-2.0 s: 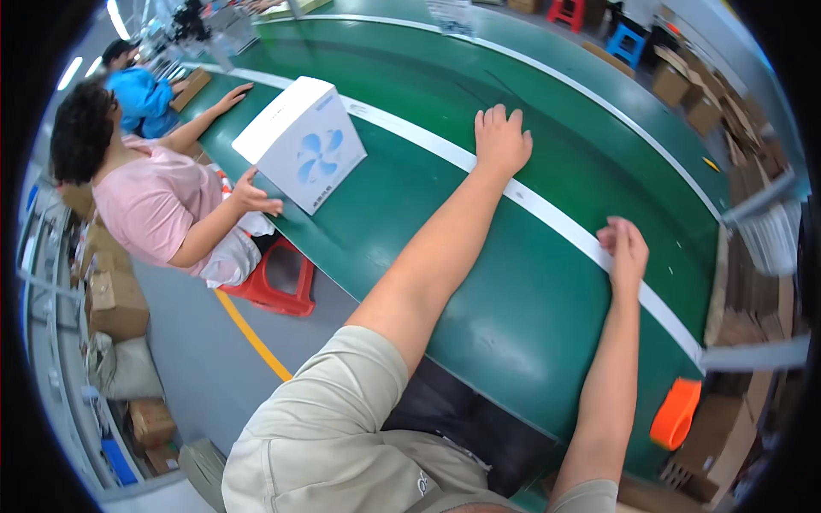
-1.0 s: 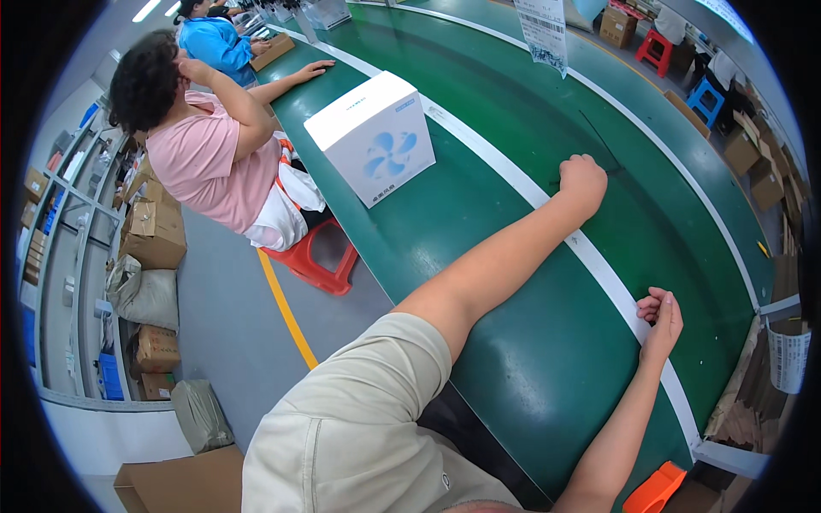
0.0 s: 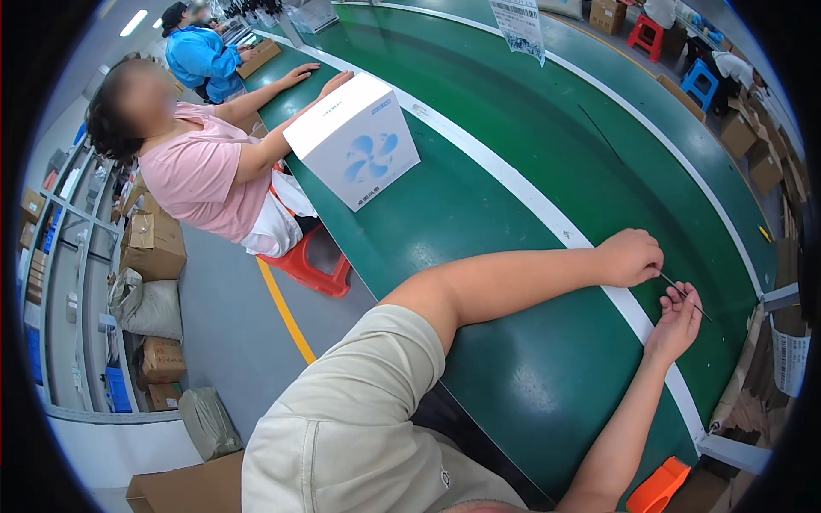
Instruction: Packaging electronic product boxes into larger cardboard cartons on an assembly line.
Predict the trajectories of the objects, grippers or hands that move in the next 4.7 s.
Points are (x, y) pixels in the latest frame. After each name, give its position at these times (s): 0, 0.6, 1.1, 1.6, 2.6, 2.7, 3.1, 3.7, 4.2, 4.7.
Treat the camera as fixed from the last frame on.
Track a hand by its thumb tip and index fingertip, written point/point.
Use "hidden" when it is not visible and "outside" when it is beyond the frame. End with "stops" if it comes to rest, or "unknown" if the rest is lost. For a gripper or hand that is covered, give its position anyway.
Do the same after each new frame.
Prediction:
bunch of black cable ties: (682, 292) (680, 272) (679, 275) (669, 249) (665, 248) (665, 244) (666, 237) (671, 241) (667, 245) (665, 237)
left hand: (654, 273)/(654, 272) (652, 255)/(655, 253) (650, 258)/(655, 257) (642, 223)/(640, 218) (651, 240)/(652, 215) (652, 239)/(652, 214) (651, 233)/(650, 211) (653, 231)/(653, 217) (650, 230)/(649, 217) (647, 216)/(650, 206)
right hand: (693, 294)/(687, 282) (711, 315)/(709, 299) (706, 305)/(703, 291) (683, 288)/(682, 284) (673, 289)/(670, 288) (676, 287)/(673, 286) (680, 279)/(678, 278) (688, 283)/(687, 277) (685, 281)/(685, 274) (678, 275)/(676, 266)

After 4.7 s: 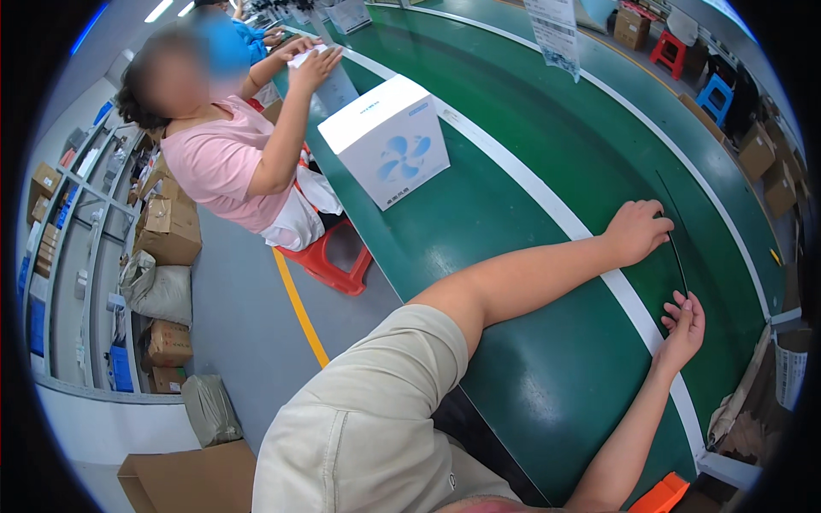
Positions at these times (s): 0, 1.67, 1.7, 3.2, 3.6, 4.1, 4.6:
bunch of black cable ties: (679, 263) (685, 267) (685, 267) (669, 245) stops
left hand: (662, 240)/(666, 231) (667, 247)/(668, 233) (667, 248)/(668, 235) (657, 229)/(661, 214) (658, 238)/(664, 220) (662, 247)/(671, 225) (661, 243)/(675, 218)
right hand: (689, 300)/(688, 291) (699, 302)/(694, 291) (699, 303)/(695, 292) (673, 278)/(672, 272) stops

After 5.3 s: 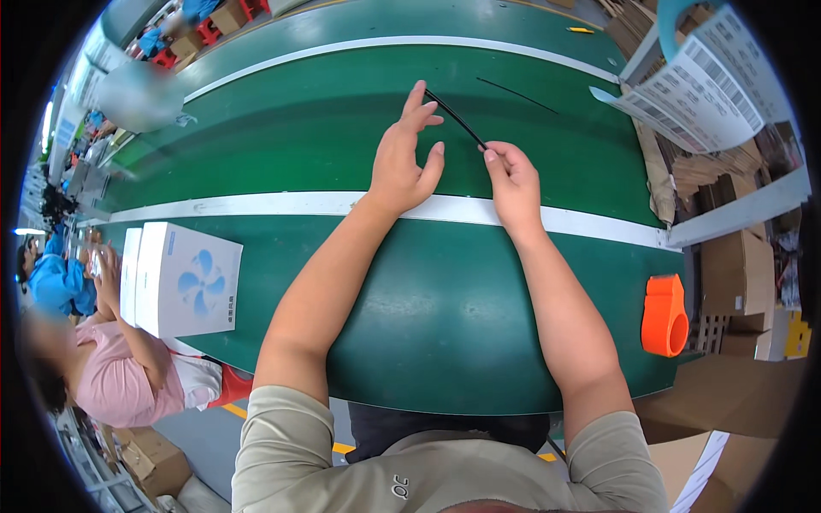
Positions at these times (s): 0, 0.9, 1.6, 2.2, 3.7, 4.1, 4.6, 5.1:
bunch of black cable ties: (457, 119) (457, 116) (449, 118) (445, 120) (474, 102) (587, 106) (581, 107) (391, 132)
single black cable tie: (517, 95) (517, 95) (517, 95) (517, 95) (517, 95) (517, 95) (563, 98) hidden
left hand: (437, 146)/(436, 106) (455, 163)/(464, 129) (432, 142)/(434, 107) (421, 137)/(421, 103) (450, 171)/(475, 158) (450, 165)/(463, 156) (447, 157)/(460, 150) (395, 135)/(405, 138)
right hand: (487, 151)/(483, 149) (484, 150)/(478, 147) (480, 152)/(475, 148) (479, 154)/(473, 149) (500, 136)/(496, 135) (605, 117)/(611, 112) (598, 129)/(604, 127) (412, 181)/(421, 185)

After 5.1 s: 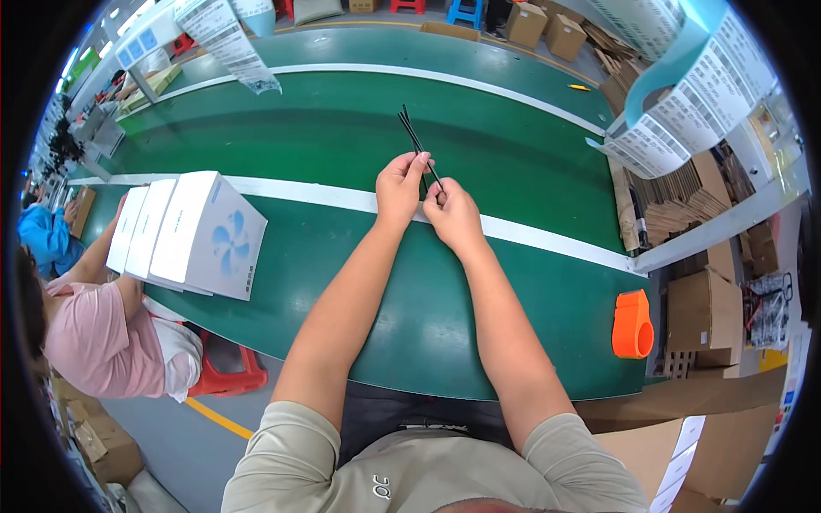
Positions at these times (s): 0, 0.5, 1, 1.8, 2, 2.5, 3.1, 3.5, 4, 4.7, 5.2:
bunch of black cable ties: (419, 150) (442, 140) (435, 146) (434, 143) (434, 144) (429, 144) (422, 142) (421, 148) (419, 149) (434, 144) (427, 142)
left hand: (424, 153)/(429, 158) (433, 154)/(444, 159) (444, 165)/(440, 154) (443, 164)/(438, 154) (441, 163)/(438, 153) (439, 160)/(433, 153) (428, 156)/(425, 146) (408, 133)/(384, 108) (399, 129)/(390, 114) (404, 134)/(396, 125) (409, 146)/(396, 125)
right hand: (429, 194)/(436, 199) (452, 174)/(440, 186) (450, 176)/(441, 194) (451, 178)/(445, 197) (451, 177)/(445, 197) (447, 175)/(439, 195) (429, 182)/(426, 190) (441, 175)/(439, 177) (439, 173)/(439, 171) (452, 172)/(448, 167) (453, 170)/(446, 168)

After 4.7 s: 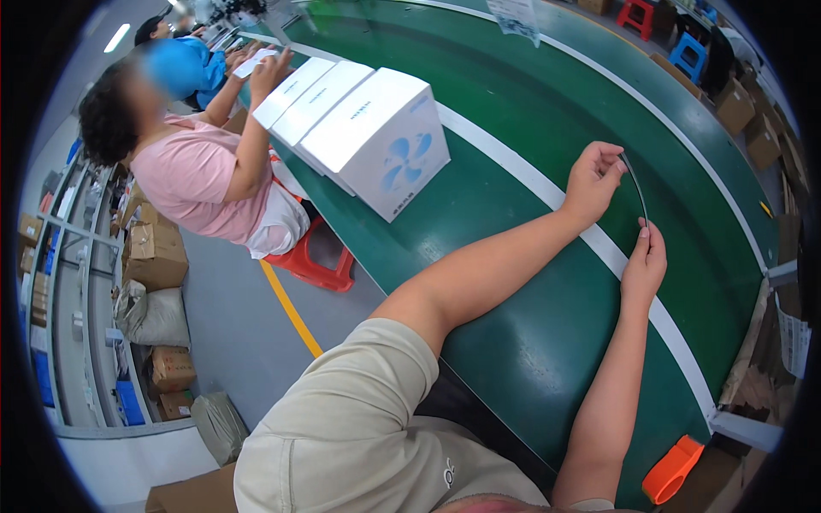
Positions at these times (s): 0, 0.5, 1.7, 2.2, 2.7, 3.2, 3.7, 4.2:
bunch of black cable ties: (640, 190) (636, 184) (623, 182) (621, 181) (639, 184) (630, 167) (636, 165) (595, 162)
left hand: (619, 163)/(615, 148) (619, 179)/(615, 149) (619, 170)/(605, 133) (616, 166)/(605, 138) (623, 188)/(621, 146) (608, 182)/(607, 127) (598, 181)/(601, 127) (593, 149)/(590, 123)
right hand: (642, 227)/(639, 219) (645, 227)/(638, 219) (632, 223)/(625, 218) (634, 221)/(625, 220) (650, 221)/(638, 218) (644, 207)/(631, 204) (639, 200)/(625, 197) (612, 193)/(599, 197)

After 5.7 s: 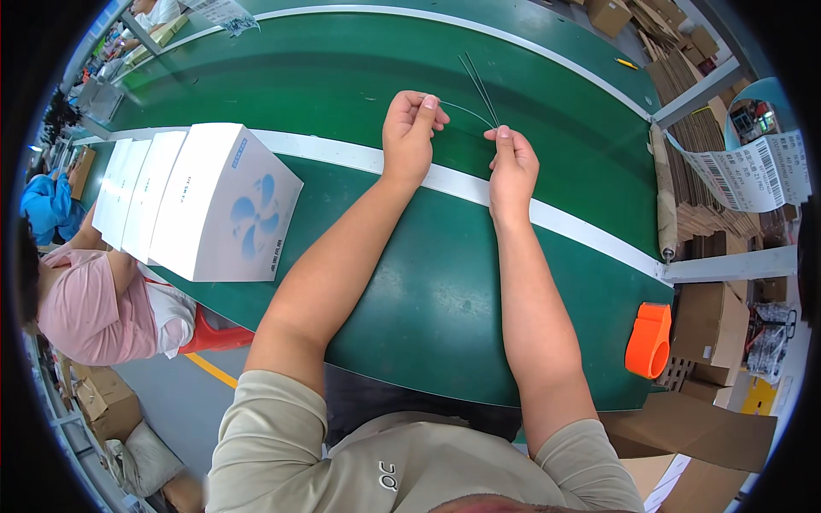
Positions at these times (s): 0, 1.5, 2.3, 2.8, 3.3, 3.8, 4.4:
bunch of black cable ties: (482, 100) (620, 222) (444, 38) (507, 132) (219, 119) (190, 122) (188, 126)
row of white desk fan boxes: (196, 201) (218, 173) (307, 209) (391, 302) (329, 309) stops
left hand: (433, 96)/(435, 102) (94, 187)/(111, 170) (170, 181)/(188, 168) (224, 215)/(243, 217) (191, 130)/(191, 100) (157, 146)/(161, 134) (150, 139)/(165, 136)
right hand: (506, 127)/(488, 137) (642, 235)/(646, 233) (455, 95)/(456, 93) (553, 187)/(559, 192) (253, 121)/(269, 120) (228, 115)/(246, 99) (240, 118)/(256, 99)

